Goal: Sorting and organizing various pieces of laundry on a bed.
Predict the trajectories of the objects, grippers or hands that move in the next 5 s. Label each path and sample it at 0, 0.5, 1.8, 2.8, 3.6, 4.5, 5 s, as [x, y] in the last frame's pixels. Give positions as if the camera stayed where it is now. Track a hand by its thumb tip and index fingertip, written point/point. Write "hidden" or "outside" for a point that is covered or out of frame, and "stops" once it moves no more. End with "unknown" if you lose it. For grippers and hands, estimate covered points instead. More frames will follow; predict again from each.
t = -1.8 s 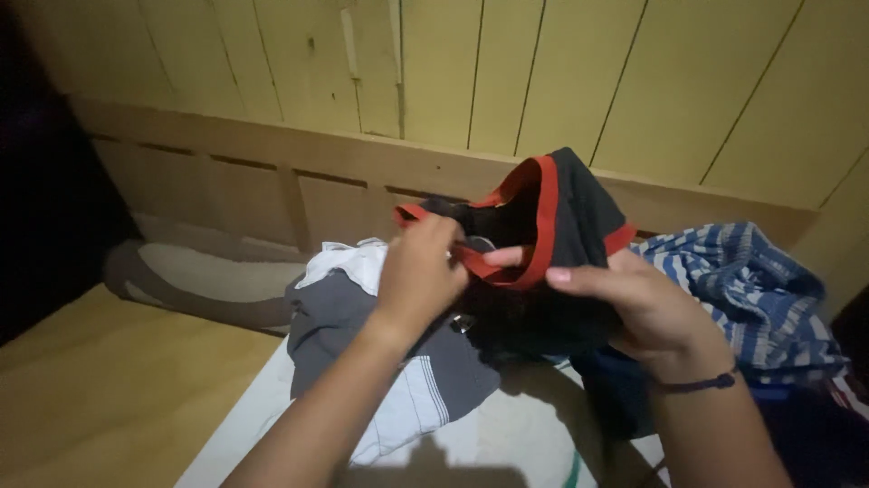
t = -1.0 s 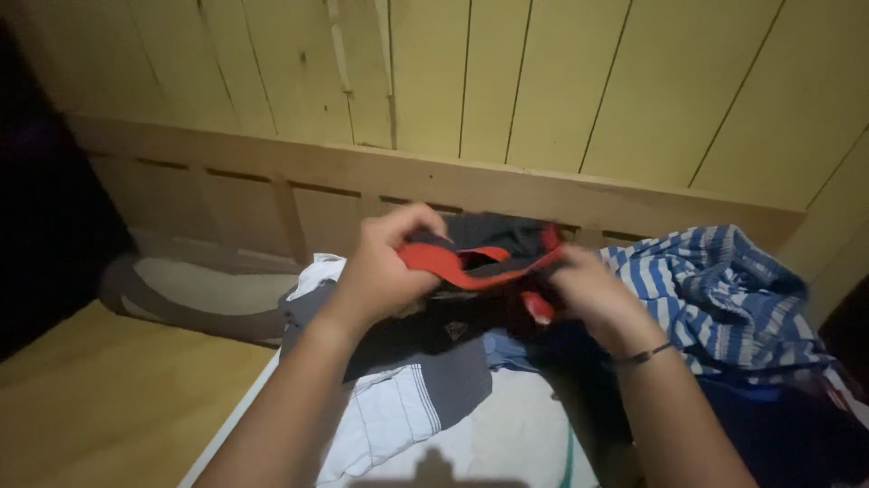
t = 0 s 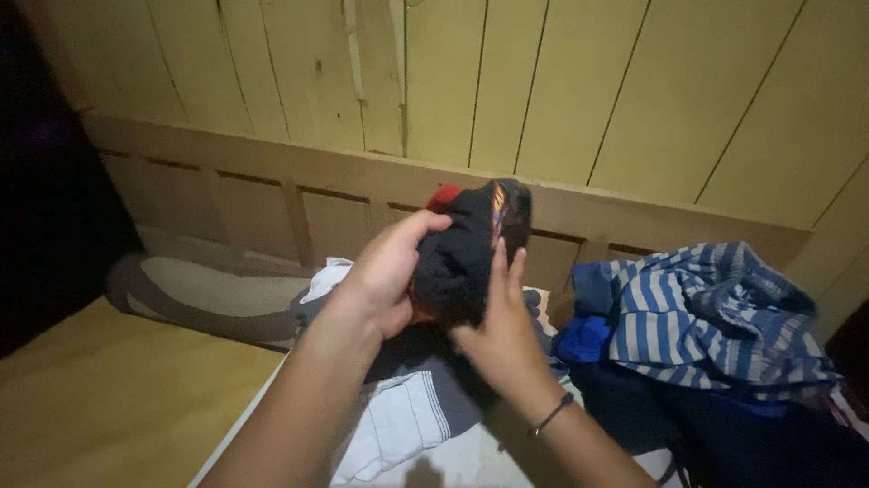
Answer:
black printed shirt with red trim: [468, 258] [466, 260] [497, 270] [511, 287] [440, 245] [438, 271] [427, 303]
left hand: [439, 218]/[466, 232] [451, 215]/[460, 189] [369, 215]/[378, 181] [449, 240]/[473, 214] [405, 194]/[429, 174] [386, 209]/[401, 198] [387, 272]/[394, 266]
right hand: [457, 307]/[503, 247] [528, 250]/[518, 237] [583, 248]/[595, 195] [581, 240]/[569, 214] [425, 343]/[444, 296] [471, 318]/[468, 303] [449, 347]/[461, 315]

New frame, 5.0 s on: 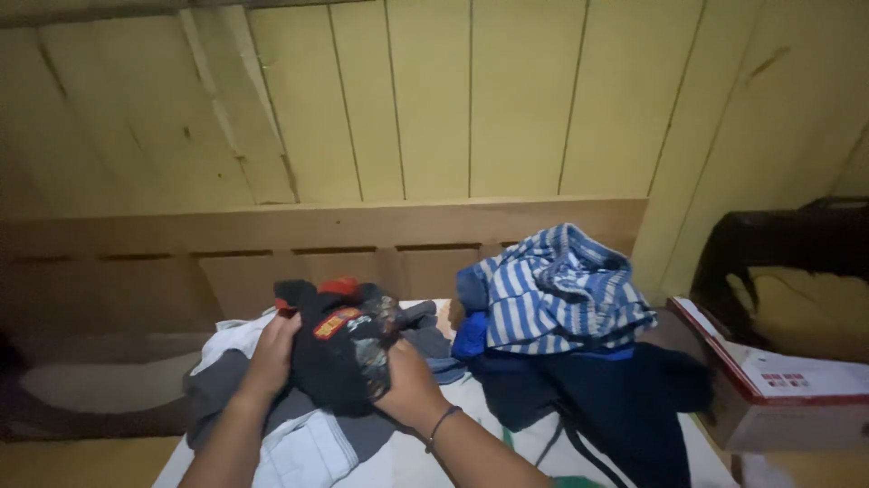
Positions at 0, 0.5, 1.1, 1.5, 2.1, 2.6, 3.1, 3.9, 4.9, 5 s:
black printed shirt with red trim: [339, 346] [359, 361] [489, 285] [581, 263] [583, 277] [668, 191] [555, 275] [557, 286] [561, 295] [561, 295]
left hand: [298, 325]/[306, 317] [333, 354]/[327, 319] [414, 333]/[398, 309] [501, 281]/[482, 247] [523, 273]/[551, 241] [547, 224]/[574, 165] [504, 276]/[503, 250] [531, 328]/[532, 280] [405, 373]/[403, 326] [408, 374]/[405, 324]
right hand: [361, 383]/[367, 350] [379, 357]/[371, 342] [534, 250]/[519, 231] [641, 252]/[621, 216] [586, 249]/[605, 246] [658, 184]/[684, 169] [569, 249]/[578, 233] [563, 255]/[566, 238] [398, 361]/[389, 342] [406, 354]/[395, 341]

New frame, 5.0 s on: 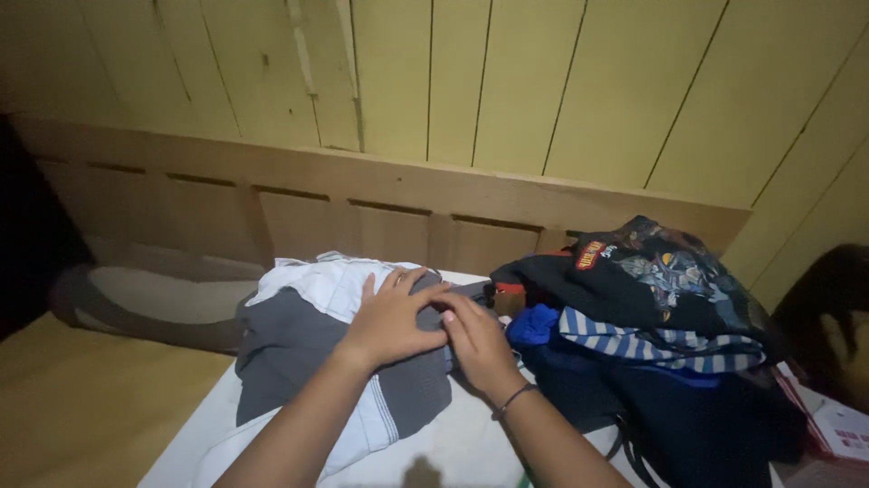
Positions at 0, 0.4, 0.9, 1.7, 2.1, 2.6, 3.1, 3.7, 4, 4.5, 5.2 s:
blue shirt with shark print: [442, 325] [442, 325] [395, 346] [416, 321] [472, 282] [507, 259] [450, 227] [421, 208] [319, 234] [368, 320] [398, 331]
gray and white shorts: [333, 350] [339, 352] [322, 357] [324, 357] [336, 371] [345, 382] [323, 416] stops
left hand: [445, 337]/[450, 285] [412, 310]/[435, 285] [371, 303]/[404, 276] [391, 291]/[414, 271] [427, 316]/[435, 309] [464, 334]/[448, 277] [423, 252]/[437, 262] [316, 179]/[327, 131] [310, 206]/[314, 187] [365, 212]/[355, 205] [401, 307]/[414, 264]
right hand: [449, 315]/[438, 300] [452, 324]/[443, 308] [411, 369]/[421, 330] [455, 343]/[444, 317] [501, 282]/[495, 261] [537, 230]/[530, 206] [449, 275]/[464, 247] [460, 256]/[460, 239] [431, 222]/[413, 231] [397, 204]/[386, 217] [453, 228]/[426, 229]

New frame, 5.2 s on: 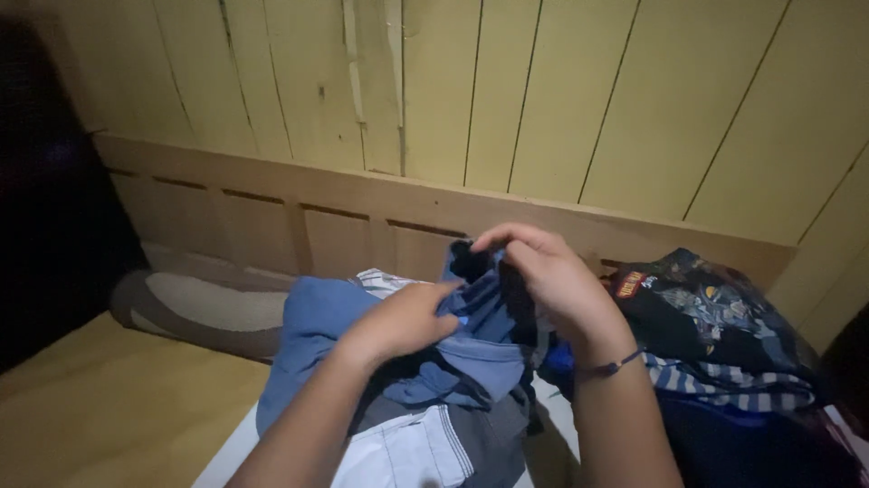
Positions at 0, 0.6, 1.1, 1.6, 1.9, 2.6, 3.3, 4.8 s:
blue shirt with shark print: [448, 346] [451, 311] [436, 329] [430, 300] [436, 332] [389, 333] [440, 311] [453, 316]
left hand: [452, 323]/[464, 283] [436, 280]/[453, 263] [411, 264]/[418, 223] [507, 373]/[547, 341] [525, 398]/[580, 365] [356, 278]/[357, 265] [405, 288]/[386, 271] [442, 265]/[439, 248]
right hand: [508, 251]/[482, 250] [490, 269]/[512, 226] [481, 247]/[466, 241] [473, 232]/[467, 217] [573, 226]/[534, 227] [496, 214]/[500, 195] [494, 223]/[492, 227] [430, 268]/[413, 264]

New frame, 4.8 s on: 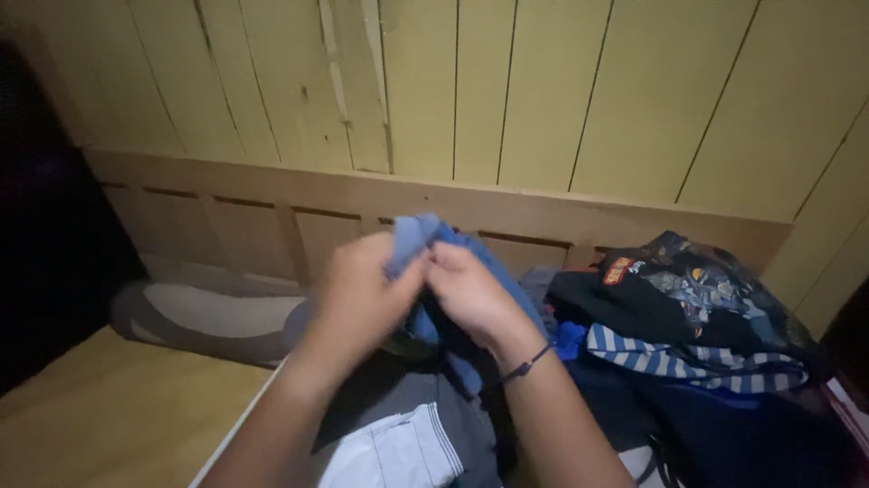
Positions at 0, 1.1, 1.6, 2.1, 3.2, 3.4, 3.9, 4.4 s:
blue shirt with shark print: [441, 312] [496, 281] [471, 312] [433, 299] [393, 259] [406, 265] [396, 281] [389, 292]
left hand: [426, 262]/[423, 244] [502, 390]/[511, 356] [428, 293]/[423, 258] [334, 238]/[327, 218] [265, 223]/[288, 210] [279, 213]/[306, 220] [314, 200]/[356, 209] [331, 225]/[344, 224]
right hand: [417, 265]/[400, 263] [432, 247]/[434, 224] [417, 253]/[416, 232] [355, 277]/[350, 245] [517, 225]/[502, 217] [582, 185]/[578, 171] [427, 232]/[461, 188] [509, 213]/[502, 217]

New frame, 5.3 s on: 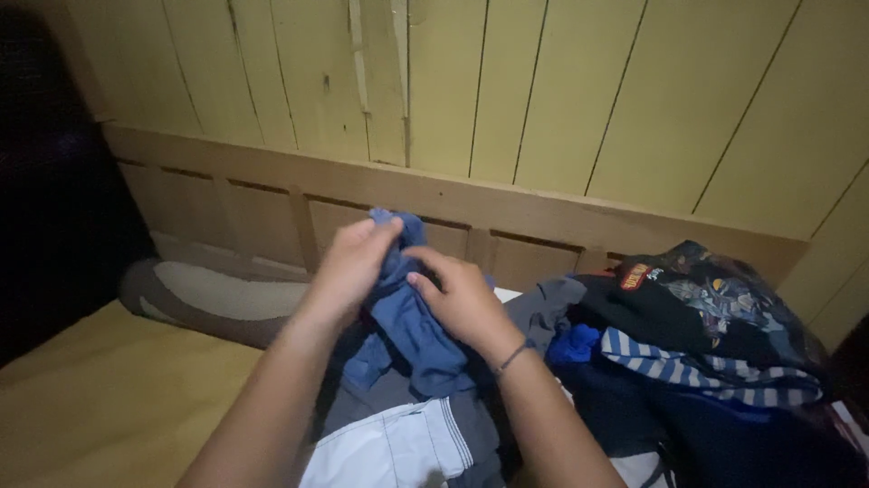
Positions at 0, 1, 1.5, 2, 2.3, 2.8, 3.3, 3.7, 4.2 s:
blue shirt with shark print: [407, 319] [428, 313] [408, 306] [414, 292] [442, 287] [468, 288] [420, 285] [408, 300] [416, 309]
left hand: [396, 225]/[409, 238] [439, 304]/[433, 279] [458, 320]/[457, 306] [474, 325]/[472, 300] [486, 348]/[490, 326] [490, 334]/[492, 311] [359, 255]/[351, 263] [344, 240]/[371, 255] [387, 214]/[414, 229]
right hand: [411, 279]/[408, 256] [442, 278]/[448, 282] [433, 265]/[413, 261] [440, 254]/[413, 251] [435, 264]/[416, 260] [424, 284]/[418, 273] [376, 314]/[377, 316] [462, 235]/[464, 220] [433, 274]/[435, 239]

